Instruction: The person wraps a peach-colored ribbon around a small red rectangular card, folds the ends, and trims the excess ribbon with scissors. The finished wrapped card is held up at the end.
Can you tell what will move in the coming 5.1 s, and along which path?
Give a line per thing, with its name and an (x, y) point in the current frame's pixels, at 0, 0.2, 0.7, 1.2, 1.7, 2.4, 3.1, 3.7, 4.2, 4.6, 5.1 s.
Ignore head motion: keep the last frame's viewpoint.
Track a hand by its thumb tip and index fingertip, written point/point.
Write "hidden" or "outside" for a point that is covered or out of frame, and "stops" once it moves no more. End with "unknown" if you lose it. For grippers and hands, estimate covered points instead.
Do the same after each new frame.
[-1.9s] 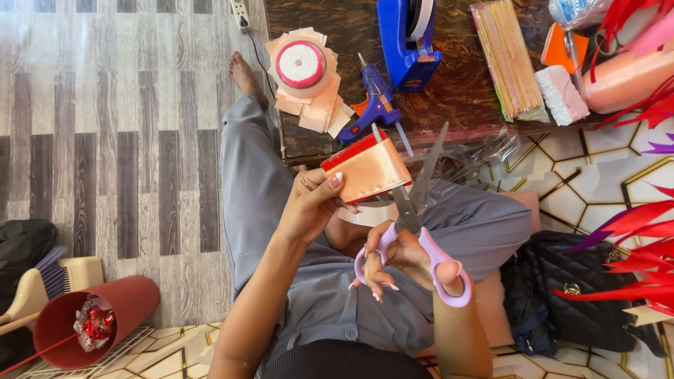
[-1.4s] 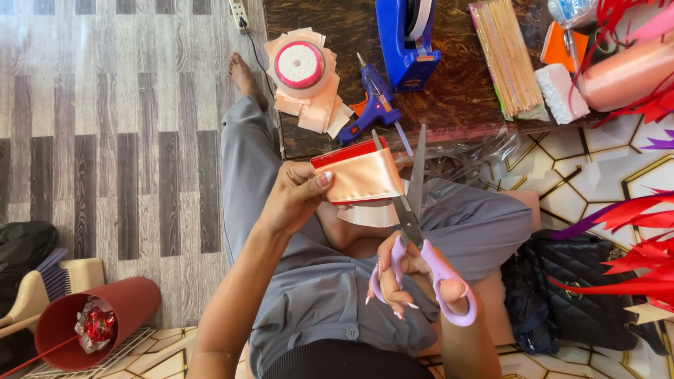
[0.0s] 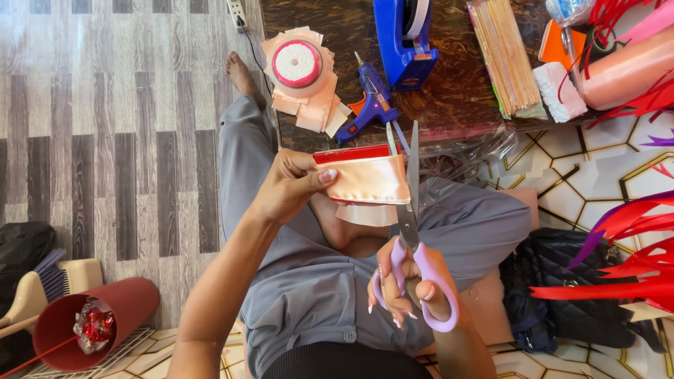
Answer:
scissors with lilac handles: (408, 225) (407, 225) (411, 228) (412, 227) (457, 195) (389, 167) (457, 159) (382, 240) (367, 247) (373, 243) (391, 204)
red card wrapped in peach ribbon: (361, 176) (362, 176) (364, 188) (365, 194) (354, 178) (362, 261) (359, 141) (309, 122) (315, 127) (319, 128) (352, 158)
left hand: (334, 175)/(341, 186) (335, 175)/(341, 184) (337, 184)/(342, 190) (339, 189)/(343, 193) (326, 173)/(333, 168) (339, 228)/(364, 233) (338, 154)/(366, 143) (294, 139)/(324, 113) (298, 143)/(333, 122) (301, 145)/(338, 123) (331, 162)/(357, 157)
right hand: (428, 290)/(387, 277) (431, 291)/(387, 275) (431, 290)/(386, 274) (440, 286)/(386, 271) (420, 243)/(411, 227) (367, 236)/(360, 189) (368, 150)/(416, 157) (397, 307)/(364, 276) (368, 314)/(358, 281) (394, 303)/(366, 279) (430, 271)/(359, 246)

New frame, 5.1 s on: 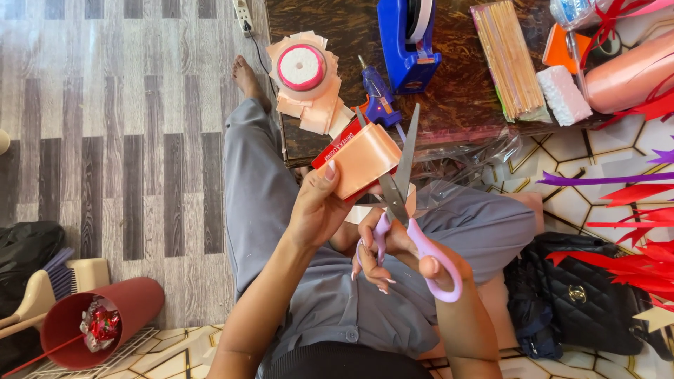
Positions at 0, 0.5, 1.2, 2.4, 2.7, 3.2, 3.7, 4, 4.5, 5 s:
scissors with lilac handles: (396, 205) (411, 210) (401, 225) (398, 210) (395, 214) (401, 212) (457, 167) (481, 96) (464, 73) (458, 72)
red card wrapped in peach ribbon: (357, 160) (354, 159) (345, 166) (348, 170) (347, 172) (356, 180) (337, 167) (339, 162) (344, 156) (367, 185)
left hand: (337, 164)/(362, 159) (333, 160)/(359, 164) (324, 163)/(352, 163) (335, 161)/(344, 185) (330, 166)/(334, 188) (344, 173)/(340, 203) (329, 160)/(339, 181) (326, 158)/(346, 170) (329, 151)/(343, 168) (352, 189)/(368, 183)
right hand: (435, 272)/(364, 247) (459, 253)/(390, 270) (424, 285)/(397, 278) (429, 265)/(361, 256) (407, 265)/(366, 256) (439, 280)/(366, 260) (437, 216)/(417, 196) (467, 129)/(492, 113) (463, 109)/(476, 90) (375, 200)/(376, 167)

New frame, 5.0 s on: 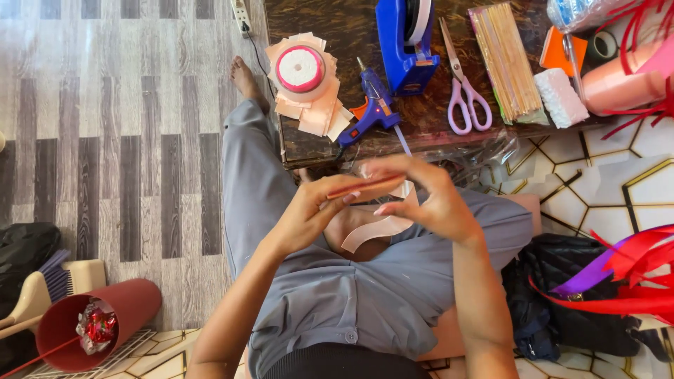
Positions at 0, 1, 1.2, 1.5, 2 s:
red card wrapped in peach ribbon: (365, 188) (320, 202) (318, 202) (319, 199) (313, 195)
left hand: (350, 193)/(366, 186) (287, 200)/(322, 171) (287, 198)/(320, 168) (284, 199)/(321, 169) (277, 187)/(311, 162)
right hand: (373, 203)/(374, 170) (329, 216)/(329, 208) (328, 225)/(330, 216) (337, 216)/(336, 218) (335, 220)/(333, 220)

